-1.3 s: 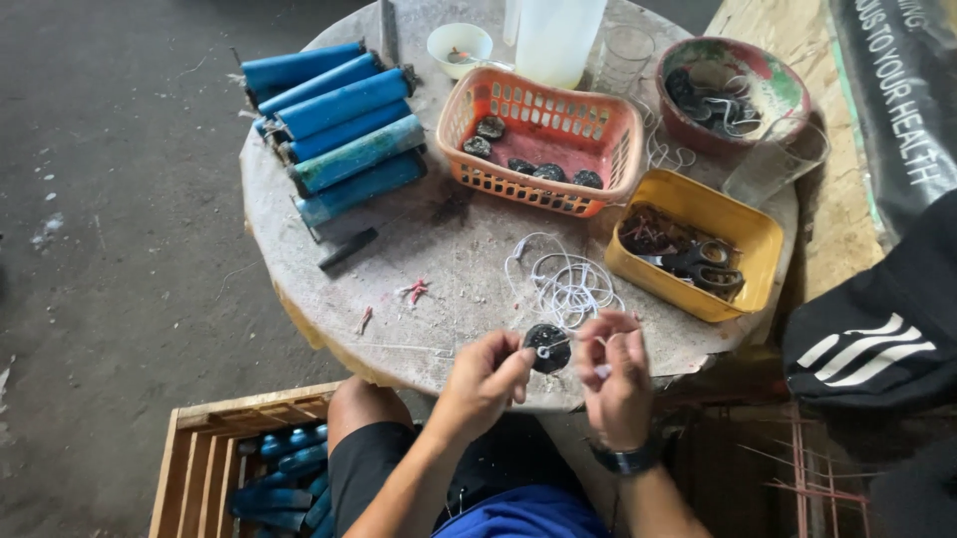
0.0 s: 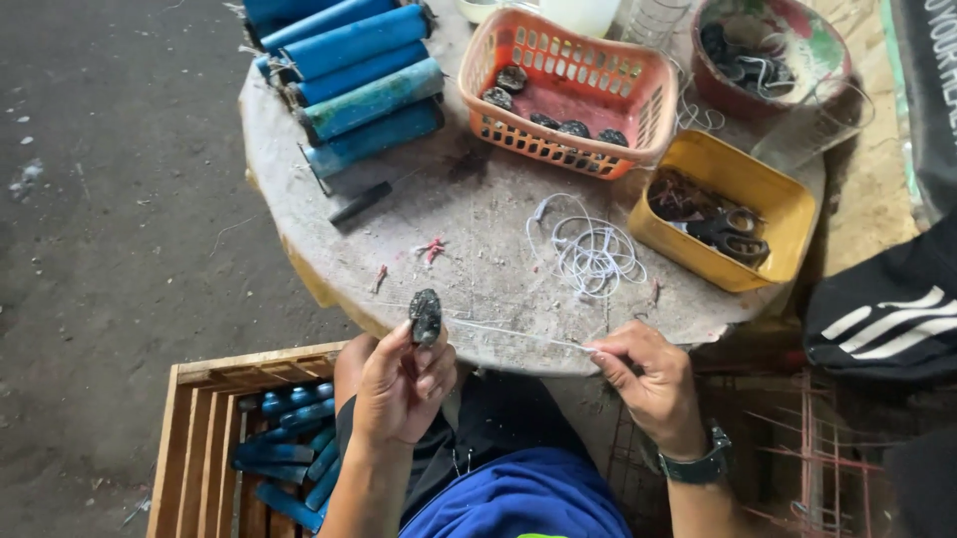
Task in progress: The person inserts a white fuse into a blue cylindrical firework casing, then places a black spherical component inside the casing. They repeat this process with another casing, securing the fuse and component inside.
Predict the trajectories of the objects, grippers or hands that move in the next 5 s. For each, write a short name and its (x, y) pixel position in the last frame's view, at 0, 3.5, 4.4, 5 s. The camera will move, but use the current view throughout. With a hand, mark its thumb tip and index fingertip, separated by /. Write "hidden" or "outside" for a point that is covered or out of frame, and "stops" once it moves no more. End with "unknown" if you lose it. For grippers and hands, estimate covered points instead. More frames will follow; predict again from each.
blue cylindrical tube: hidden (272, 313) (603, 340) (580, 349)
black round cap: (425, 317) (490, 347) stops
white fuse string: (516, 333) (567, 313) (553, 428) (572, 446)
left hand: (412, 322)/(425, 348) (204, 345)/(200, 333) (622, 335)/(612, 274) (598, 372)/(577, 284)
right hand: (592, 356)/(587, 352) (597, 348)/(598, 325) (586, 461)/(575, 456) (580, 454)/(578, 452)

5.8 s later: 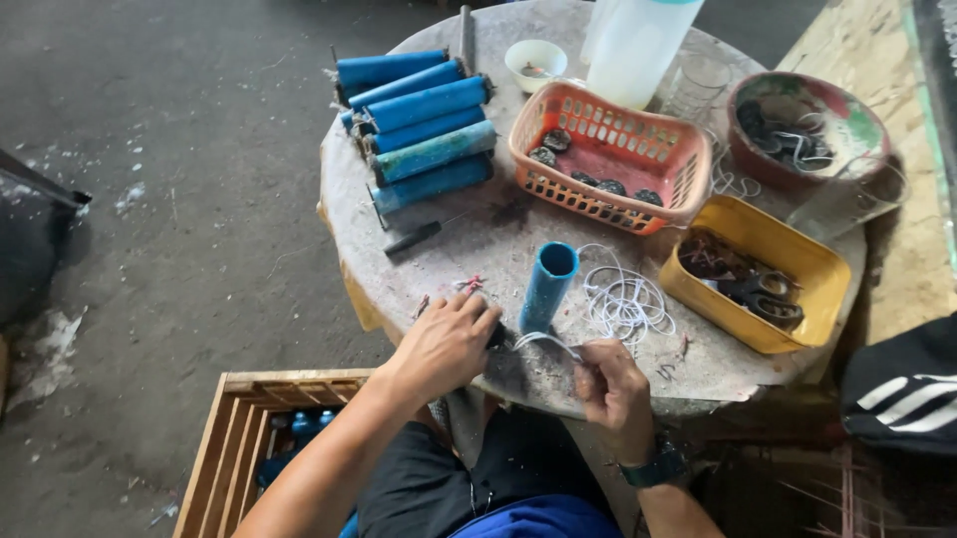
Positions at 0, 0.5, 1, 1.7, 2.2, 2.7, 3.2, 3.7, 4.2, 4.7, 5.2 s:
black round cap: (495, 335) (487, 355) (547, 391) (588, 140) (546, 112) (530, 110) (534, 123) (530, 180) (548, 211) (560, 207) (547, 204)
white fuse string: (546, 339) (528, 347) (570, 357) (613, 224) (589, 232) (599, 222) (595, 224) (561, 244) stops
left hand: (491, 349)/(497, 313) (485, 379)/(497, 337) (564, 434)/(558, 355) (625, 199)/(584, 107) (573, 155)/(540, 86) (564, 150)/(527, 79) (566, 161)/(528, 91) (557, 216)/(534, 144) (573, 247)/(560, 179) (586, 229)/(562, 199) (573, 225)/(540, 195)
right hand: (589, 375)/(575, 359) (599, 380)/(592, 360) (549, 401)/(557, 399) (620, 234)/(621, 238) (594, 222)/(594, 227) (609, 207)/(605, 213) (602, 223)/(593, 232) (562, 274)/(560, 271) (558, 287)/(563, 259) (562, 283)/(575, 239) (570, 256)/(579, 218)

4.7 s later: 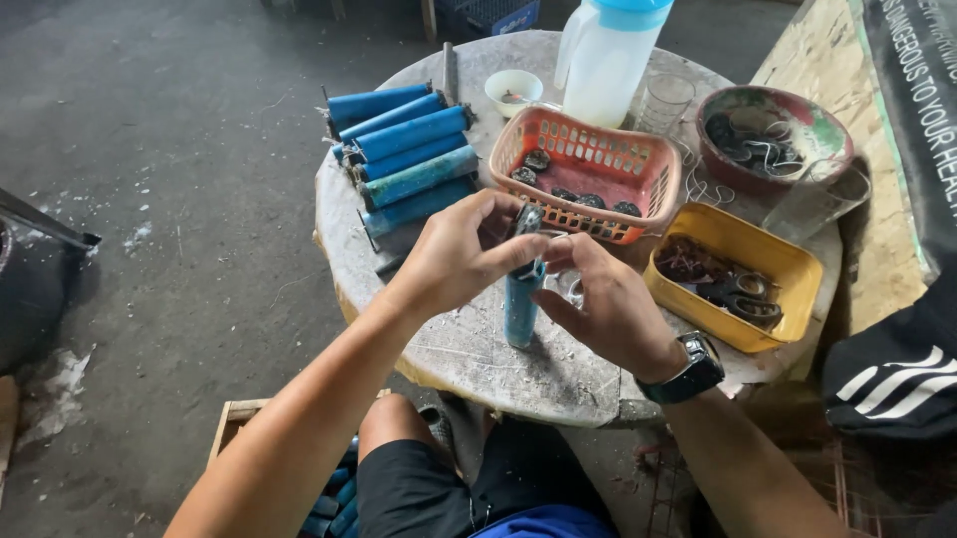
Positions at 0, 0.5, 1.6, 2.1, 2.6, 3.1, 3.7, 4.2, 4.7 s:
blue cylindrical tube: (520, 303) (520, 303) (520, 303) (519, 312) (516, 315) (589, 262) (622, 284) (593, 316) (529, 446)
black round cap: (526, 224) (514, 222) (502, 250) (522, 263) (519, 267) (647, 206) (645, 224) hidden hidden
white fuse string: (529, 261) (530, 262) hidden hidden hidden hidden (547, 319) hidden hidden
left hand: (547, 244)/(528, 217) (534, 241)/(507, 214) (513, 281)/(506, 224) (525, 292)/(525, 236) (528, 297)/(527, 242) (502, 279)/(489, 217) (564, 349)/(575, 324) (561, 304)/(552, 307) (532, 420)/(512, 432)
right hand: (535, 296)/(544, 253) (533, 269)/(542, 234) (521, 284)/(528, 281) (519, 292)/(555, 238) (526, 300)/(536, 249) (644, 228)/(642, 211) (664, 244)/(623, 228) (611, 284)/(588, 289) (586, 405)/(551, 392)

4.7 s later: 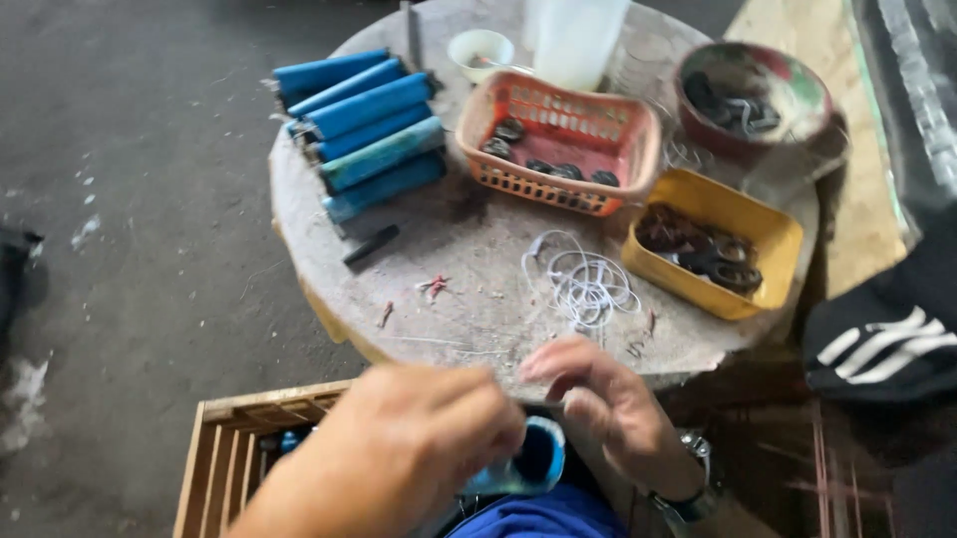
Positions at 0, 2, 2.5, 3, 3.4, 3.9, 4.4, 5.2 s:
blue cylindrical tube: (516, 460) hidden hidden (660, 423) (620, 430) (606, 443) (583, 455) (598, 402)
black round cap: hidden hidden hidden (643, 394) (588, 402) hidden hidden (545, 386)
white fuse string: hidden hidden hidden hidden hidden (672, 463) (649, 472) (656, 382)
small thin metal pin: hidden hidden hidden hidden (659, 191) (513, 270) hidden hidden
left hand: (517, 429)/(497, 444) (685, 220)/(677, 227) (665, 222)/(658, 219) (689, 195)/(689, 194) (656, 206)/(656, 198) (504, 271)/(524, 248) (480, 283)/(499, 287) (491, 274)/(502, 265)

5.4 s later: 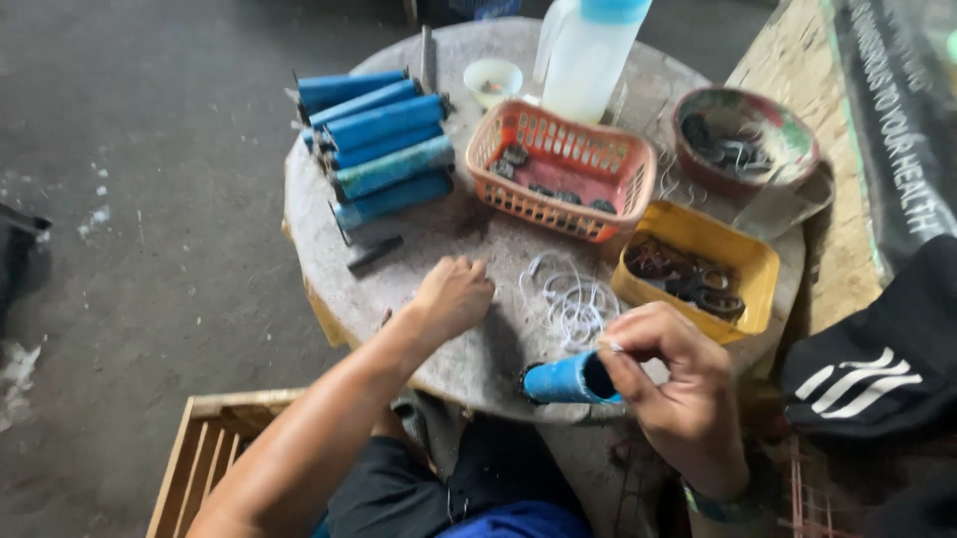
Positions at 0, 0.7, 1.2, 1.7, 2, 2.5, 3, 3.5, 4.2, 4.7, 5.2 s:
blue cylindrical tube: (574, 380) (545, 342) (556, 338) (562, 335) (564, 334) (561, 333) (559, 331) (550, 354) (559, 351) (512, 331) (499, 332)
white fuse string: (613, 347) (555, 302) (558, 297) (563, 296) (564, 298) (566, 297) (566, 298) hidden hidden hidden hidden
left hand: (482, 295)/(482, 296) (536, 319)/(522, 315) (528, 330)/(521, 345) (537, 325)/(533, 340) (545, 322)/(538, 335) (540, 325)/(533, 340) (535, 321)/(531, 340) (529, 309)/(508, 333) (534, 318)/(528, 323) (489, 306)/(492, 306) (486, 310)/(489, 306)
right hand: (606, 352)/(612, 359) (554, 310)/(559, 315) (566, 305)/(567, 309) (572, 305)/(573, 306) (574, 305)/(574, 303) (571, 305)/(571, 304) (571, 306)/(571, 304) (554, 308)/(553, 314) (558, 309)/(566, 321) (523, 304)/(523, 308) (508, 310)/(511, 310)

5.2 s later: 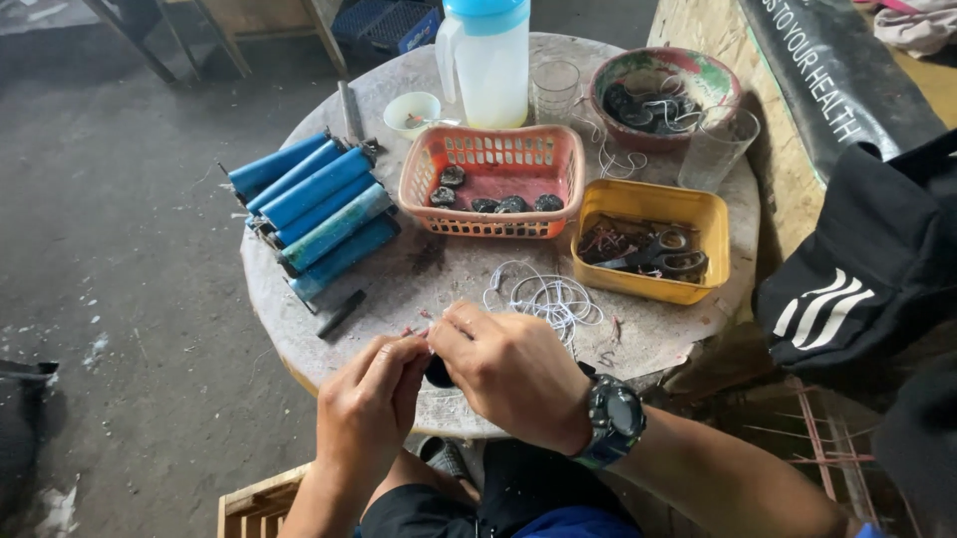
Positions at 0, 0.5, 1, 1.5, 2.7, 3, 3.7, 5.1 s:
blue cylindrical tube: (440, 372) (458, 372) (461, 390) (471, 397) (477, 387) (479, 386) (466, 361) (467, 345)
white fuse string: hidden hidden hidden (467, 369) (477, 355) (480, 352) (478, 329) (480, 317)
small thin metal pin: hidden hidden hidden (451, 372) hidden hidden (446, 354) (446, 344)
left hand: (422, 354)/(425, 349) (436, 346)/(443, 345) (444, 363)/(450, 360) (444, 377)/(439, 385) (444, 363)/(432, 373) (424, 352)/(413, 367) (430, 371)/(426, 380) (435, 355)/(423, 370)
right hand: (443, 347)/(445, 348) (453, 346)/(458, 347) (453, 373)/(458, 367) (468, 378)/(474, 376) (466, 365)/(470, 360) (477, 363)/(476, 356) (470, 338)/(478, 335) (472, 322)/(481, 321)

